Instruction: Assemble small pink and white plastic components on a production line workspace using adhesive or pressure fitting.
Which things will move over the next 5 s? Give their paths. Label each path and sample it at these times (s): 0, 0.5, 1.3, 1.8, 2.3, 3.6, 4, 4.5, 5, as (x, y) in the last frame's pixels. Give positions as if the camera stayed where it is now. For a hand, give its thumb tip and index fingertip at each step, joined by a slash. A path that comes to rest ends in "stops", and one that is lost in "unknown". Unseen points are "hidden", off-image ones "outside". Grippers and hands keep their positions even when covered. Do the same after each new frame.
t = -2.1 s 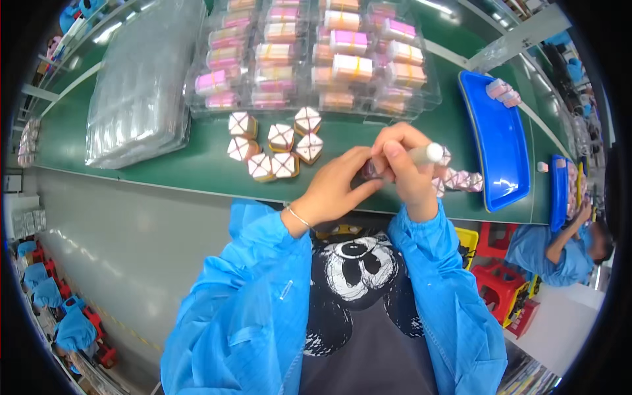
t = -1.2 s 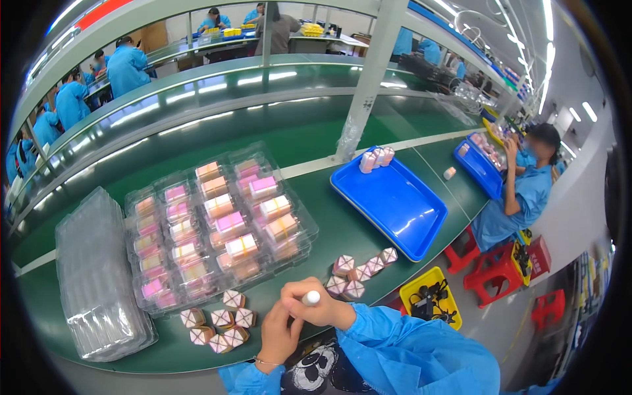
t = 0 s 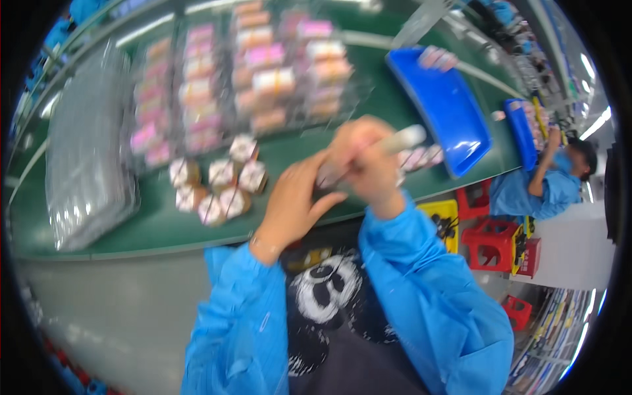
beige-handled metal tool: (387, 146) (386, 178) (370, 178) (375, 181) (417, 185) (360, 185) (362, 182) (367, 181) (393, 181)
rubber-banded pink and white bundle: (329, 176) (304, 194) (315, 195) (343, 165) (340, 155) stops
rubber-banded pink and white bundle: (253, 177) (253, 177) (253, 177) (257, 176) (312, 196) (324, 200) (324, 200) (320, 198) (294, 202)
left hand: (339, 195)/(326, 155) (258, 194)/(306, 154) (315, 213)/(289, 181) (263, 189)/(250, 163) (304, 209)/(308, 183) (337, 209)/(331, 182) (335, 207)/(330, 184) (338, 206)/(326, 177) (262, 184)/(303, 171)
right hand: (353, 145)/(346, 153) (357, 176)/(346, 171) (334, 192)/(327, 173) (368, 182)/(350, 155) (432, 154)/(422, 121) (340, 172)/(332, 166) (333, 170)/(326, 166) (369, 157)/(353, 156) (366, 181)/(354, 174)

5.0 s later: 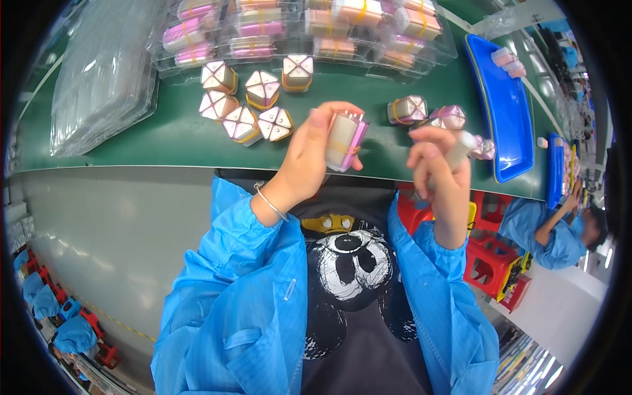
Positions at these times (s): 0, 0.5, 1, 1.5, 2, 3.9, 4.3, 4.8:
beige-handled metal tool: (454, 156) (399, 123) (440, 137) (443, 161) (435, 163) (415, 148) (416, 142) (447, 163)
rubber-banded pink and white bundle: (345, 141) (352, 150) (359, 138) (364, 151) (367, 150) (357, 148) stops
left hand: (316, 107)/(359, 112) (316, 123)/(355, 108) (360, 157)/(350, 125) (359, 168)/(368, 133) (361, 168)/(368, 135) (350, 143)/(353, 105) (358, 153)/(352, 108) (354, 167)/(360, 129)
right hand: (427, 145)/(415, 135) (365, 121)/(361, 120) (415, 117)/(403, 107) (478, 155)/(437, 123) (436, 159)/(424, 156) (388, 141)/(383, 126) (386, 135)/(382, 123) (478, 154)/(442, 119)

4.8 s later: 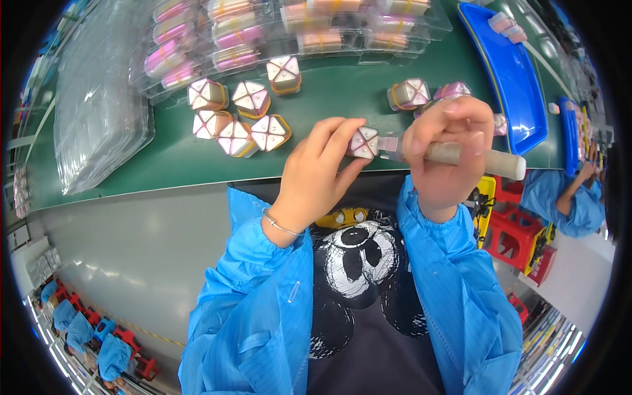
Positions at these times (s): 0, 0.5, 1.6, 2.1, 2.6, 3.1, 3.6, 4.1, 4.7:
beige-handled metal tool: (452, 154) (446, 167) (458, 155) (447, 126) (417, 127) (415, 131) (445, 132) (439, 150) (436, 159)
rubber-banded pink and white bundle: (363, 142) (366, 144) (361, 141) (357, 150) (366, 147) (368, 154) (357, 134) (362, 140) (364, 139)
left hand: (361, 162)/(360, 123) (361, 159)/(362, 122) (364, 166)/(358, 119) (282, 123)/(356, 107) (345, 145)/(353, 112) (356, 153)/(352, 126) (367, 149)/(337, 108) (360, 158)/(357, 123) (360, 155)/(356, 122)
right hand: (486, 141)/(442, 104) (449, 142)/(426, 124) (484, 127)/(457, 116) (412, 113)/(400, 108) (379, 135)/(367, 117) (382, 136)/(365, 117) (412, 117)/(399, 101) (466, 134)/(427, 100) (437, 147)/(424, 119)

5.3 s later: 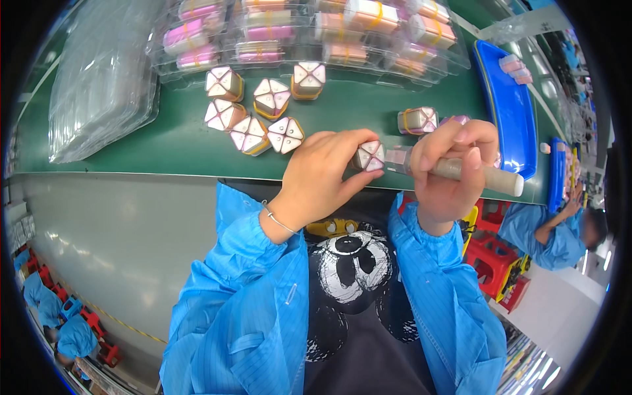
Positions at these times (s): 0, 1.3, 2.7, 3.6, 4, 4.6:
beige-handled metal tool: (452, 169) (462, 170) (445, 171) (500, 199) (459, 174) (483, 155)
rubber-banded pink and white bundle: (369, 156) (346, 169) (389, 164) (421, 144) (429, 138) (439, 126)
rubber-banded pink and white bundle: (456, 121) (456, 121) (456, 121) (456, 121) (456, 121) (472, 101)
rubber-banded pink and white bundle: (443, 141) (443, 141) (443, 141) (443, 141) (448, 140) (460, 122)
rubber-banded pink and white bundle: (459, 165) (459, 165) (459, 165) (459, 165) (456, 160) (475, 144)
left hand: (370, 175)/(372, 137) (348, 155)/(364, 123) (365, 192)/(340, 136) (421, 178)/(438, 93) (438, 162)/(454, 126) (453, 135)/(471, 107)
right hand: (478, 153)/(459, 132) (443, 150)/(430, 148) (406, 177)/(403, 135) (466, 179)/(488, 152) (434, 169)/(469, 137) (450, 146)/(477, 107)

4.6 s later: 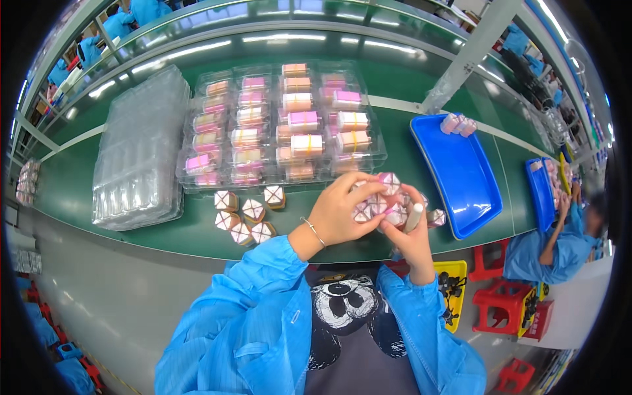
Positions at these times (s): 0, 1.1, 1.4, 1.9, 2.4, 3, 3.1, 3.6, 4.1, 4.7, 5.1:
beige-handled metal tool: (414, 219) (384, 82) (392, 84) (377, 72) (365, 69) (301, 58) (310, 51) (320, 57) (323, 58) (299, 54) (269, 69)
rubber-banded pink and white bundle: (396, 214) (354, 77) (371, 67) (352, 55) (327, 52) (270, 68) (278, 60) (288, 65) (292, 66) (274, 66) hidden
left hand: (379, 213)/(384, 189) (346, 67)/(343, 55) (335, 62)/(334, 52) (245, 67)/(243, 52) (255, 133)/(268, 112) (252, 130)/(264, 110) (254, 121)/(266, 102) (252, 115)/(263, 85) (264, 151)/(270, 108) (232, 85)/(229, 70) (232, 145)/(226, 131)
right hand: (382, 221)/(402, 184) (358, 70)/(358, 76) (379, 59)/(375, 70) (358, 46)/(356, 60) (333, 42)/(337, 59) (274, 61)/(284, 68) (283, 53)/(293, 64) (293, 58)/(302, 69) (297, 60)/(304, 71) (277, 68)/(287, 61) (260, 81)/(273, 77)

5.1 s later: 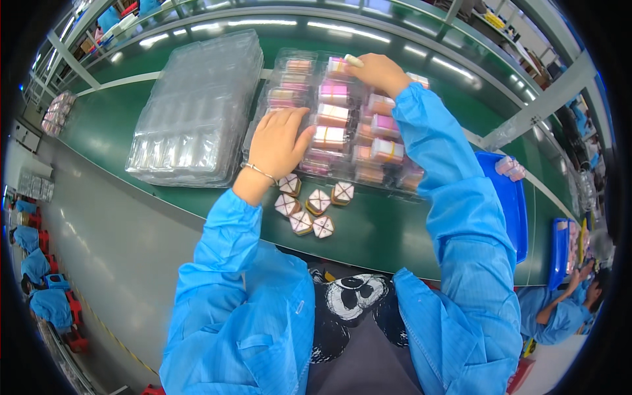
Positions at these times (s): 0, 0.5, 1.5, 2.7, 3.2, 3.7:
beige-handled metal tool: (355, 62) (347, 63) (464, 214) (467, 233) (448, 237) (445, 238)
rubber-banded pink and white bundle: hidden hidden (423, 201) (404, 224) stops
left hand: (310, 128)/(305, 111) (313, 131)/(310, 114) (272, 161)/(282, 145) (400, 238)/(406, 204) (400, 237)/(404, 215) (398, 237)/(401, 217)
right hand: (345, 71)/(356, 70) (333, 80)/(339, 75) (425, 216)/(432, 184) (485, 214)/(470, 213) (461, 219)/(442, 222) (444, 215)/(427, 232)

